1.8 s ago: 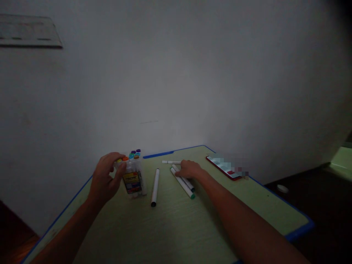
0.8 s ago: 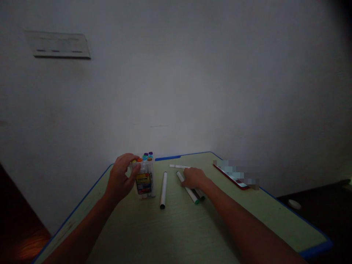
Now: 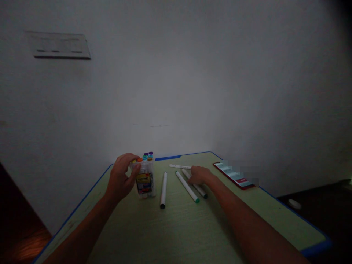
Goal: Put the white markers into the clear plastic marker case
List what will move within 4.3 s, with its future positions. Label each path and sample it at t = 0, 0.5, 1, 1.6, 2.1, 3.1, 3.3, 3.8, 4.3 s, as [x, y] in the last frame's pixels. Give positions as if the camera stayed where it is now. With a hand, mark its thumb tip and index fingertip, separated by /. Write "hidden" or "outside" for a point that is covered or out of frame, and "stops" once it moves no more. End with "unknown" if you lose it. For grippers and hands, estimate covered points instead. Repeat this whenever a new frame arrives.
clear plastic marker case: [145, 177] [142, 179] [140, 182] [139, 182] [139, 183] [139, 180] [141, 180] [145, 178] [146, 178]
white marker with dark ends: [196, 186] [163, 141] [112, 143] [113, 132] [103, 157] hidden hidden hidden hidden
white marker with green ends: [188, 187] [188, 187] [188, 187] [188, 187] [188, 187] [188, 187] [189, 189] [182, 175] [181, 185]
right hand: [191, 181]/[192, 175] [172, 143]/[179, 127] [139, 141]/[139, 143] [136, 125]/[136, 124] [148, 154]/[150, 153] [151, 142]/[151, 143] [175, 171]/[179, 170] [176, 159]/[175, 159] [175, 170]/[172, 164]

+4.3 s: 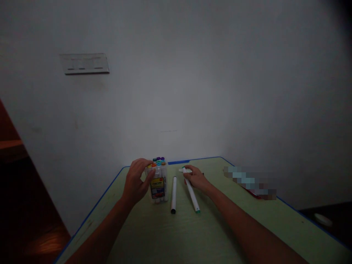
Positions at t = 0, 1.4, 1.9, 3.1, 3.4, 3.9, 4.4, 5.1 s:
white marker with green ends: [191, 191] [189, 183] [185, 186] [173, 170] [170, 166] [170, 167] [171, 169] [174, 174]
right hand: [185, 175]/[182, 169] [183, 165]/[183, 170] [182, 168]/[181, 163] unknown

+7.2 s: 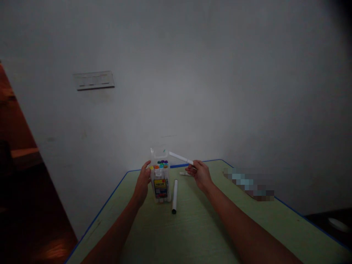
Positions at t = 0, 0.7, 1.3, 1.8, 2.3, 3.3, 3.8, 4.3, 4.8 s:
white marker with green ends: [181, 158] [179, 167] stops
left hand: [149, 167]/[150, 162] [158, 172]/[151, 162] [163, 179]/[151, 163] unknown

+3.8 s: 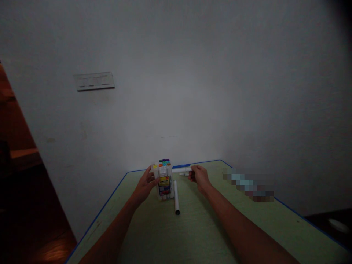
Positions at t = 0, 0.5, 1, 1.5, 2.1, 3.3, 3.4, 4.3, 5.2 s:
clear plastic marker case: [164, 181] [164, 181] [164, 181] [165, 181] [164, 181] [165, 181] [165, 181] [165, 182] [166, 188]
white marker with green ends: [180, 169] [180, 170] [180, 170] [180, 168] [181, 166] [182, 166] [182, 166] [182, 163] [180, 161]
left hand: [160, 178]/[154, 165] [160, 177]/[155, 165] [161, 181]/[155, 165] [161, 180]/[155, 165] [160, 179]/[156, 165] [161, 179]/[156, 165] [160, 179]/[155, 165] [161, 179]/[154, 164] [163, 185]/[155, 163]

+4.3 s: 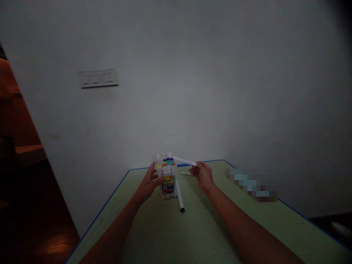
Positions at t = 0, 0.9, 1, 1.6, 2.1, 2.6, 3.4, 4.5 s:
clear plastic marker case: [168, 180] [169, 186] stops
white marker with green ends: [184, 161] [183, 159] [183, 159] [179, 155] [184, 160] [182, 162] [183, 167] [183, 169]
left hand: [164, 177]/[156, 162] [166, 183]/[157, 161] [167, 184]/[158, 162] [167, 184]/[161, 163] [167, 183]/[159, 161] [167, 183]/[157, 161] [167, 181]/[158, 162] [163, 175]/[159, 162]
right hand: [195, 163]/[197, 164] [194, 162]/[195, 163] [194, 162]/[195, 162] [194, 161]/[196, 163] [194, 163]/[195, 164] [193, 164]/[194, 165] [192, 166]/[190, 166] [192, 167]/[190, 167]

